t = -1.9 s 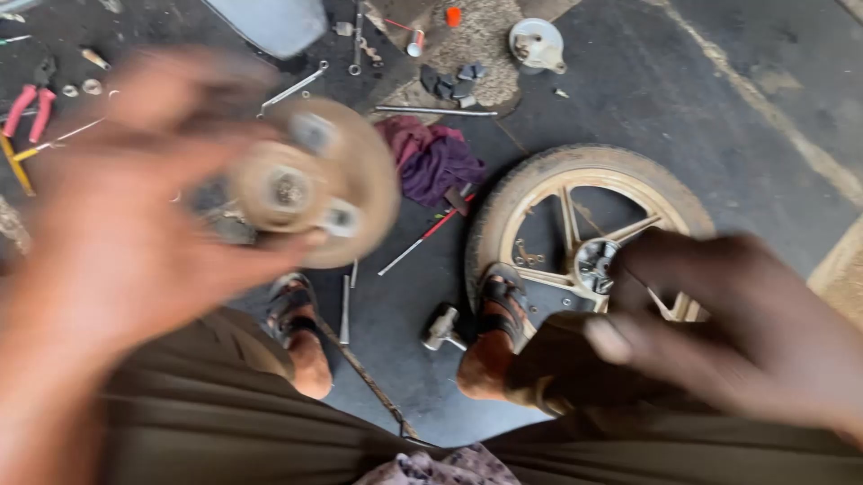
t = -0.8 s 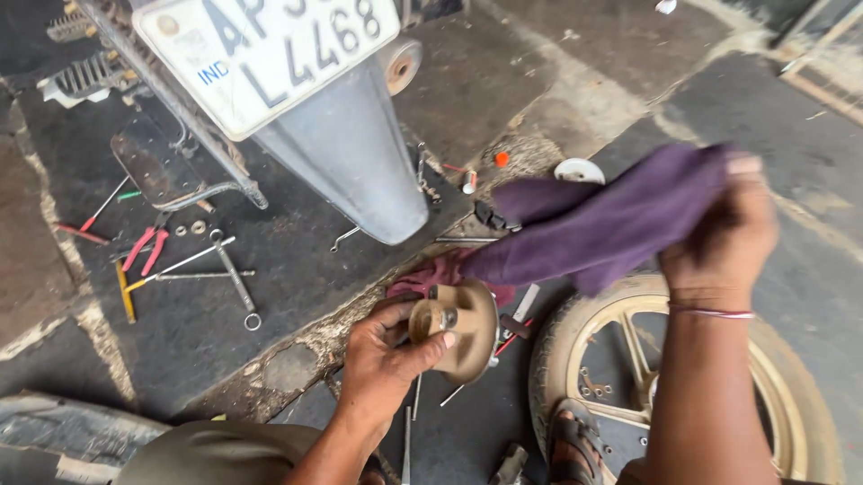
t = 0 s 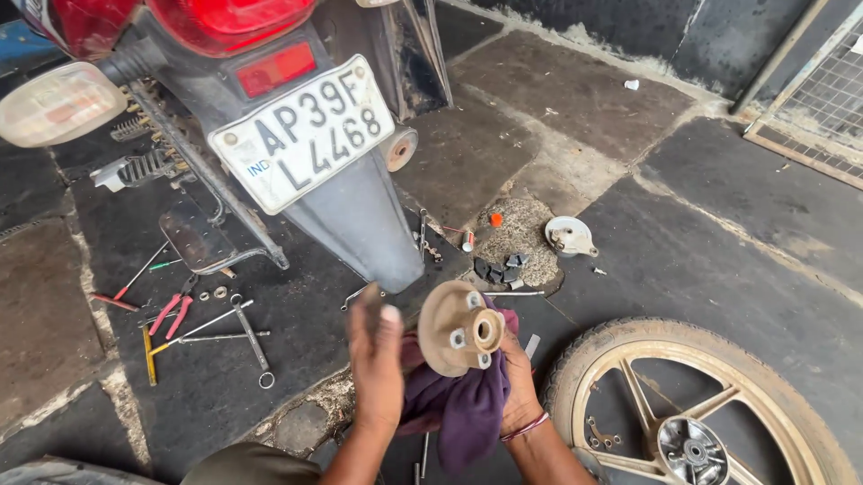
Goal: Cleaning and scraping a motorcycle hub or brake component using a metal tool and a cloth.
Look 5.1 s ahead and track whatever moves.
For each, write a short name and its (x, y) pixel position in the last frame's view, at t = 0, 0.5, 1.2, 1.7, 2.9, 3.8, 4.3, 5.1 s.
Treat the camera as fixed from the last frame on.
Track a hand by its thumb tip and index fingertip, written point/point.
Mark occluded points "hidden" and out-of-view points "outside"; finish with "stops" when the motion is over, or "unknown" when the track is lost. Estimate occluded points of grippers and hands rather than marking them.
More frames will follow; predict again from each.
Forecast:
dusty brown metal sprocket hub: (458, 329) (414, 339) (363, 354) (378, 351) (469, 332) (488, 340) (477, 349) (484, 358)
dark purple cloth: (465, 401) (457, 395) outside stops
flat steel hacksaw blade piece: (531, 348) (531, 348) (531, 348) (508, 335) (570, 350) (485, 389) (499, 387) (535, 328)
left hand: (434, 331)/(400, 296) (357, 318)/(405, 303) (314, 330)/(357, 319) (332, 337)/(364, 324) (412, 310)/(469, 281) (447, 309)/(485, 314) (430, 310)/(468, 305) (440, 332)/(471, 325)
right hand: (495, 324)/(476, 307) (458, 327)/(451, 318) (477, 383)/(470, 390) (499, 348)/(534, 340) (563, 355)/(574, 342) (475, 402)/(480, 388) (505, 396)/(512, 387) (494, 371)/(502, 364)

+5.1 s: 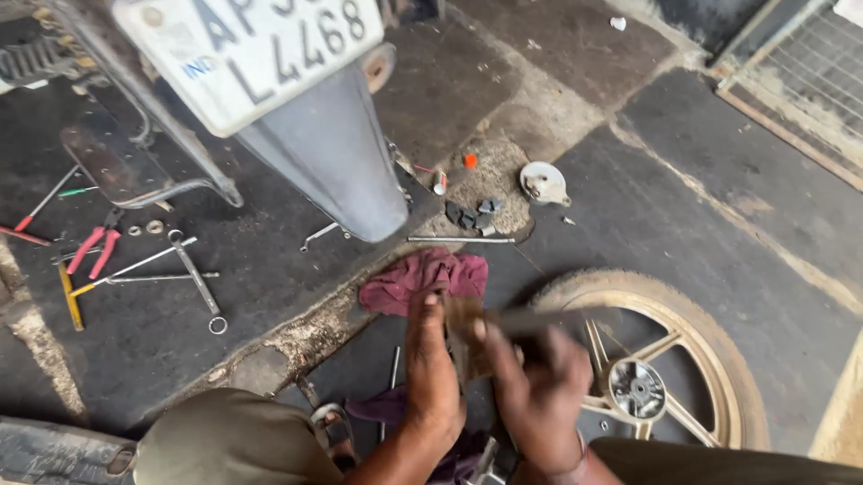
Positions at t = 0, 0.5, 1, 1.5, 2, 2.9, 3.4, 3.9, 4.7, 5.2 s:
dusty brown metal sprocket hub: (464, 334) (463, 341) (472, 342) (461, 392) (465, 388) (461, 330) (471, 346) (461, 347) (461, 354) (465, 340)
flat steel hacksaw blade piece: (546, 319) (527, 328) (514, 355) (515, 375) (513, 330) (590, 299) (565, 305) (556, 299) (552, 309) (577, 435)
left hand: (419, 305)/(451, 297) (430, 316)/(450, 300) (450, 310)/(454, 292) (470, 324)/(487, 327) (465, 326)/(487, 329) (452, 309)/(453, 275) (459, 328)/(465, 292) (453, 317)/(459, 293) (458, 321)/(464, 304) (452, 312)/(450, 281)
right hand: (481, 354)/(491, 348) (490, 361)/(496, 352) (492, 355)/(496, 356) (489, 355)/(486, 368) (496, 344)/(504, 350) (554, 336)/(536, 328) (536, 322)/(556, 296) (517, 336)/(539, 297) (505, 350)/(524, 346) (491, 418)/(490, 397)

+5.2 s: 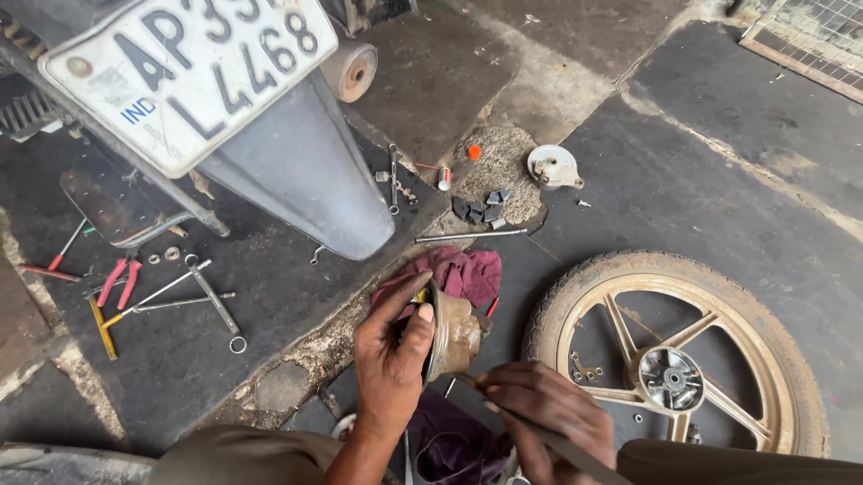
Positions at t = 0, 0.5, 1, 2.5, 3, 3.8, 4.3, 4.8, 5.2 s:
dusty brown metal sprocket hub: (450, 334) (456, 331) (450, 331) (460, 372) (452, 361) (454, 340) (450, 346) stops
flat steel hacksaw blade piece: (553, 438) (540, 454) (523, 435) (563, 310) (537, 324) (564, 368) (544, 353) (564, 336) (566, 319)
left hand: (431, 307)/(432, 273) (435, 313)/(429, 273) (429, 311)/(429, 276) (436, 313)/(473, 325) (434, 314)/(455, 319) (425, 298)/(448, 289) (422, 298)/(444, 298) (425, 296)/(442, 309) (448, 313)/(448, 298)
right hand: (479, 415)/(476, 394) (484, 415)/(492, 381) (485, 395)/(484, 375) (502, 334)/(506, 330) (499, 348)/(502, 340) (512, 337)/(517, 346) (500, 346)/(504, 348) (507, 341)/(515, 345) (507, 338)/(513, 323)

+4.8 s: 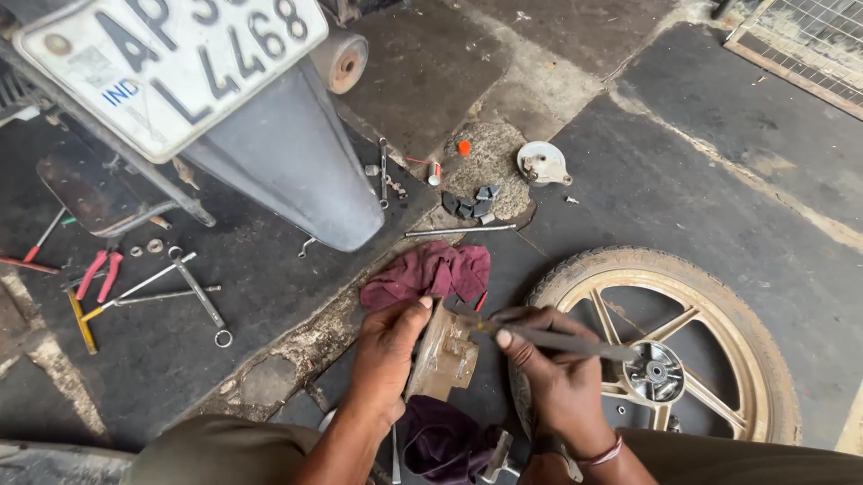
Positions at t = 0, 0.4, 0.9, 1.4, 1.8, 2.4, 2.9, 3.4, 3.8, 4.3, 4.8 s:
dusty brown metal sprocket hub: (441, 353) (446, 354) (445, 356) (448, 358) (441, 334) (436, 324) (462, 351) (444, 340) (442, 334) (444, 335) (446, 327)
flat steel hacksaw blade piece: (560, 342) (562, 325) (559, 328) (551, 339) (526, 347) (526, 391) (500, 317) (505, 337) (568, 328) (529, 348) (557, 328)
left hand: (421, 300)/(439, 313) (444, 318)/(444, 302) (438, 315)/(443, 297) (442, 318)/(447, 302) (462, 325)/(440, 294) (446, 314)/(424, 265) (462, 362)/(441, 280) (411, 299)/(440, 285) (410, 298)/(421, 280) (404, 300)/(418, 282) (410, 308)/(413, 278)
right hand: (503, 347)/(511, 350) (504, 344)/(509, 329) (495, 351)/(498, 338) (490, 362)/(491, 347) (495, 361)/(489, 352) (546, 326)/(549, 318) (499, 346)/(470, 353) (469, 372)/(474, 333) (514, 342)/(509, 329) (492, 355)/(490, 346) (491, 350)/(488, 349)

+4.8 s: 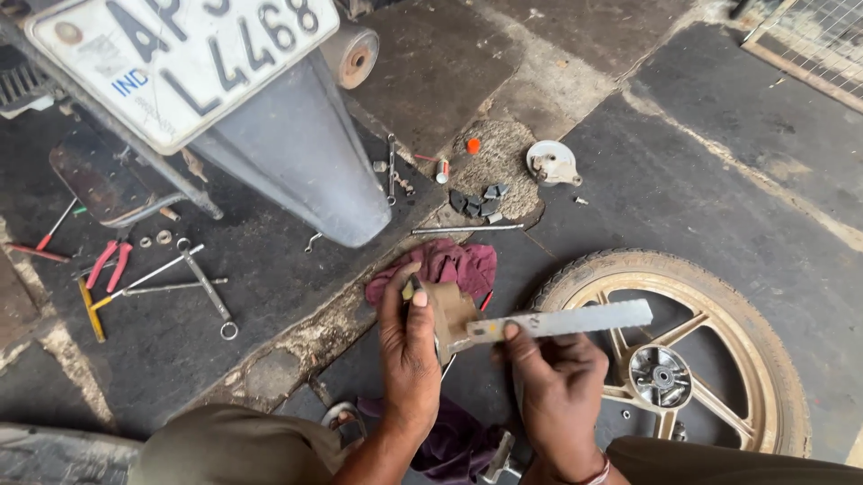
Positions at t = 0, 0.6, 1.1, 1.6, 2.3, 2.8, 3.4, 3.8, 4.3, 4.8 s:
dusty brown metal sprocket hub: (449, 319) (448, 323) (449, 339) (447, 347) (454, 339) (448, 337) (460, 344) (461, 347) stops
flat steel hacksaw blade piece: (561, 322) (547, 328) (558, 324) (555, 352) (538, 314) (546, 302) (556, 303) (550, 305) (543, 320) (539, 365)
left hand: (414, 300)/(417, 271) (398, 293)/(417, 278) (391, 298)/(446, 303) (398, 296)/(462, 303) (428, 294)/(447, 281) (428, 293)/(448, 286) (448, 306)/(466, 286) (462, 318)/(472, 294) (463, 317)/(474, 297) (459, 313)/(466, 296)
right hand: (495, 343)/(492, 342) (505, 341)/(503, 332) (491, 348)/(493, 343) (495, 366)/(496, 357) (514, 336)/(519, 339) (501, 353)/(516, 357) (518, 341)/(522, 349) (521, 341)/(551, 342) (501, 353)/(499, 352) (499, 349)/(499, 346)

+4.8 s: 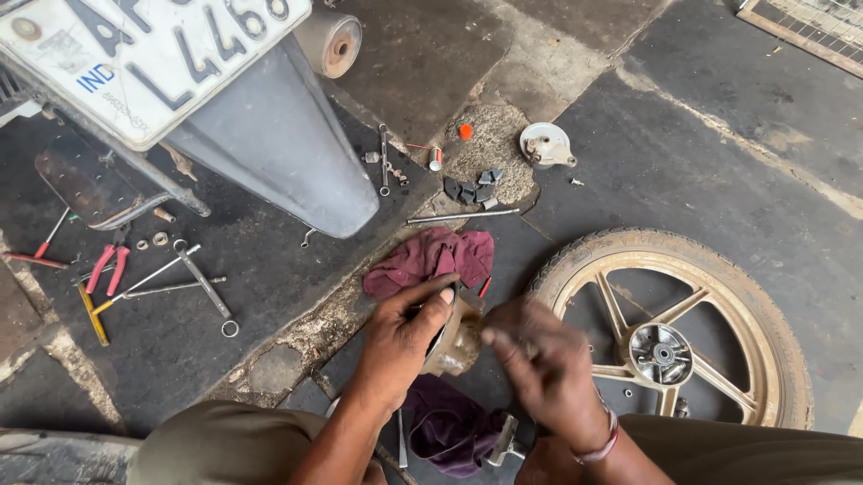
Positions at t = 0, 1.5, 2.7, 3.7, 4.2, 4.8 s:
dusty brown metal sprocket hub: (450, 337) (436, 313) (447, 317) (461, 335) (459, 341) (456, 342)
flat steel hacksaw blade piece: (529, 345) (503, 429) (527, 443) (574, 296) (545, 280) (531, 291)
left hand: (446, 297)/(455, 280) (426, 288)/(422, 249) (431, 299)/(427, 248) (440, 297)/(457, 284) (447, 300)/(464, 293) (448, 303)/(462, 292)
right hand: (488, 331)/(487, 328) (471, 391)/(463, 354) (480, 370)/(487, 362) (509, 315)/(514, 308) (501, 321)/(519, 338) (488, 334)/(492, 339)

